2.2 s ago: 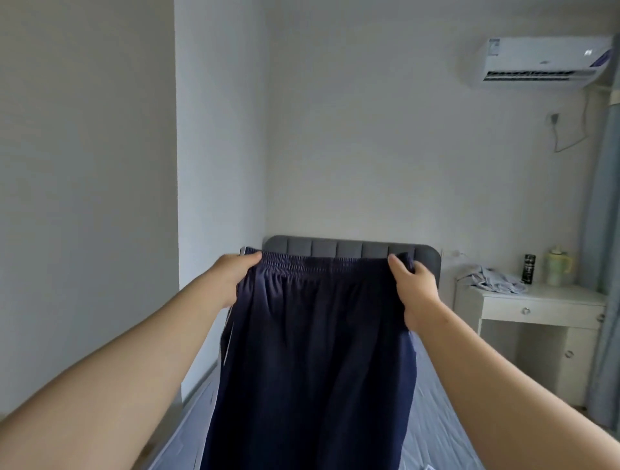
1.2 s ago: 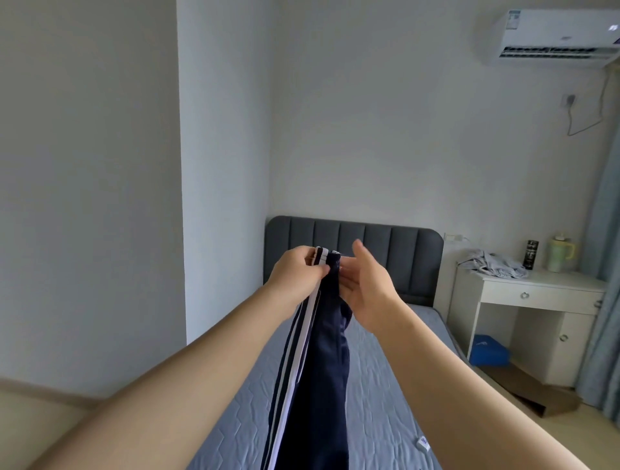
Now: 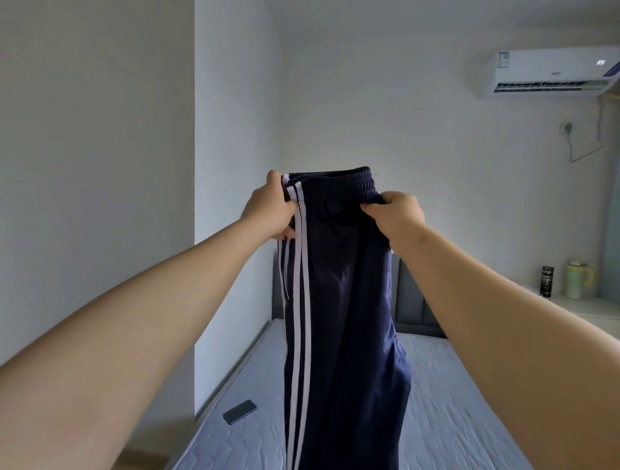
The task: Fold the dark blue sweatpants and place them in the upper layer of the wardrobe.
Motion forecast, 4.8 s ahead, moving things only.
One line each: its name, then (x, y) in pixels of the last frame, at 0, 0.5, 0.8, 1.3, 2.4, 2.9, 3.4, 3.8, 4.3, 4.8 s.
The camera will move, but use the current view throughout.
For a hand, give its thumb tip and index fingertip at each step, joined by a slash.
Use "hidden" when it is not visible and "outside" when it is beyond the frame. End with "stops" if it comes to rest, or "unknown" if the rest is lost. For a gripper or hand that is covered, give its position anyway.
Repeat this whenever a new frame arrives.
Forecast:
dark blue sweatpants with white stripes: (341, 325) (349, 343) (349, 336) (340, 360) outside outside outside outside outside outside
left hand: (289, 196)/(288, 184) (317, 216)/(306, 212) (311, 199)/(311, 199) (319, 257)/(320, 251) outside outside outside outside outside outside
right hand: (363, 203)/(366, 209) (393, 216)/(384, 221) (393, 209)/(391, 210) (381, 262)/(370, 263) outside outside outside outside outside outside

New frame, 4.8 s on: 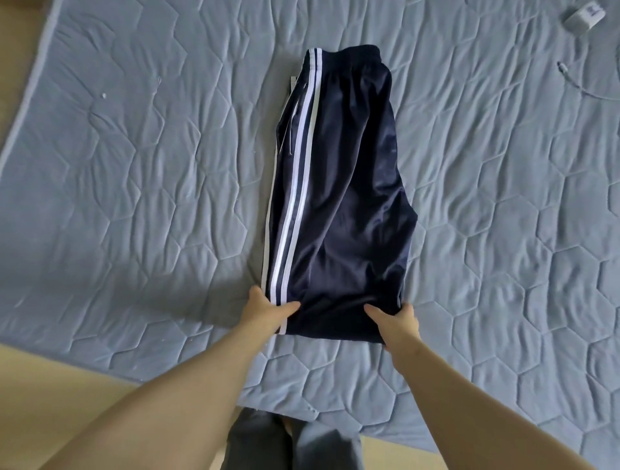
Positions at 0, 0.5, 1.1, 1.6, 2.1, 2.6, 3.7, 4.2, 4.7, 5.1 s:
dark blue sweatpants with white stripes: (339, 204) (333, 225) (291, 377) (286, 359) (324, 276) (329, 273) (122, 233) hidden hidden hidden
left hand: (297, 300)/(272, 294) (278, 327)/(271, 309) outside/(195, 463) (212, 334)/(212, 335) (285, 248)/(261, 210) (278, 268)/(261, 259) outside unknown
right hand: (365, 305)/(387, 303) (367, 335)/(372, 337) outside (358, 388)/(359, 401) (380, 258)/(387, 249) (367, 303)/(377, 301) (230, 175)/(265, 179) unknown

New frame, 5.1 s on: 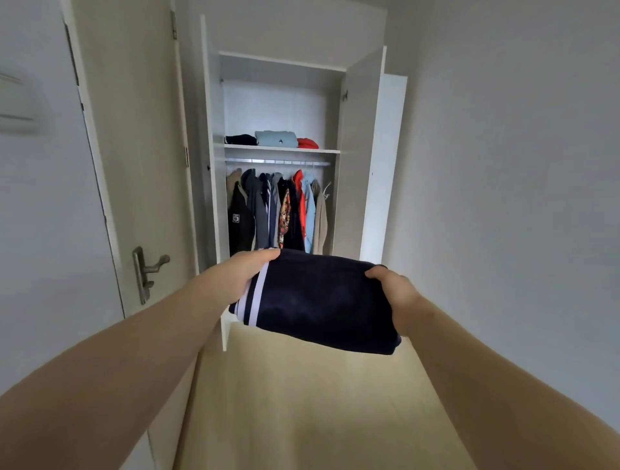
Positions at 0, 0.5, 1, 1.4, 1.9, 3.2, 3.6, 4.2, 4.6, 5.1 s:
dark blue sweatpants with white stripes: (318, 300) (313, 227) (275, 186) (270, 169) (272, 147) (245, 134) stops
left hand: (283, 250)/(282, 265) (288, 203)/(289, 212) (257, 169)/(258, 176) (253, 155)/(257, 159) (255, 136)/(259, 138) (227, 127)/(225, 131) (230, 125)/(229, 124) (246, 130)/(244, 134) (238, 128)/(234, 130) (236, 136)/(240, 130)
right hand: (364, 272)/(359, 278) (339, 209)/(335, 212) (294, 174)/(292, 178) (288, 160)/(284, 163) (285, 140)/(282, 140) (255, 131)/(256, 133) (255, 130)/(254, 127) (258, 136)/(258, 135) (250, 129)/(252, 133) (248, 128)/(250, 122)

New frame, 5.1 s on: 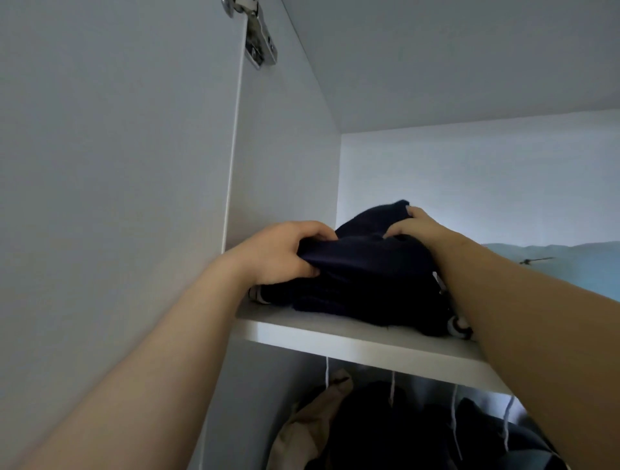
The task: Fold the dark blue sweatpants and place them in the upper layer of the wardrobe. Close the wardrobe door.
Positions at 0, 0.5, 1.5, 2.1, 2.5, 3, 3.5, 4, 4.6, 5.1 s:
dark blue sweatpants with white stripes: (363, 254) (348, 266) (348, 266) (348, 266) (348, 266) (348, 266) (348, 266) hidden hidden hidden
white wardrobe door with black knob: (111, 242) (111, 242) (111, 242) (111, 242) (111, 242) outside hidden outside (391, 449) (385, 451)
left hand: (314, 270)/(338, 243) (342, 213)/(339, 232) (338, 257)/(344, 254) unknown
right hand: (384, 234)/(394, 211) (388, 225)/(389, 222) (417, 271)/(416, 266) unknown

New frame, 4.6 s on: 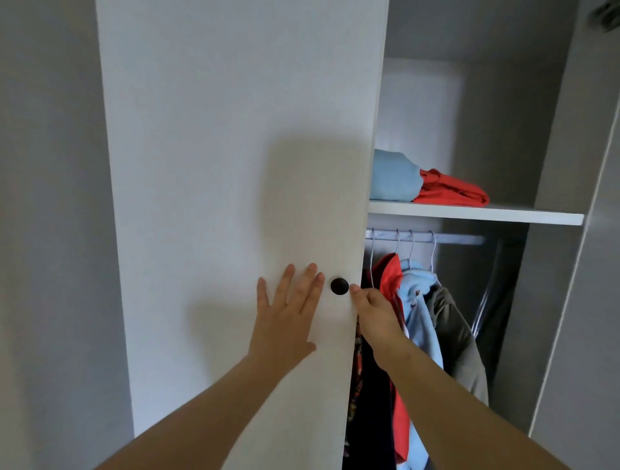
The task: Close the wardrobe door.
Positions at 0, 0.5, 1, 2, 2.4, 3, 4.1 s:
white wardrobe door with black knob: (242, 242) (239, 242) (231, 241) (535, 340) stops
white wardrobe door with black knob: (589, 339) (589, 339) (589, 339) (589, 339) outside (608, 257) (469, 240)
left hand: (311, 365)/(313, 275) (306, 347)/(308, 274) (312, 319)/(320, 264) outside outside (507, 306)/(535, 304) (348, 314)/(329, 249)

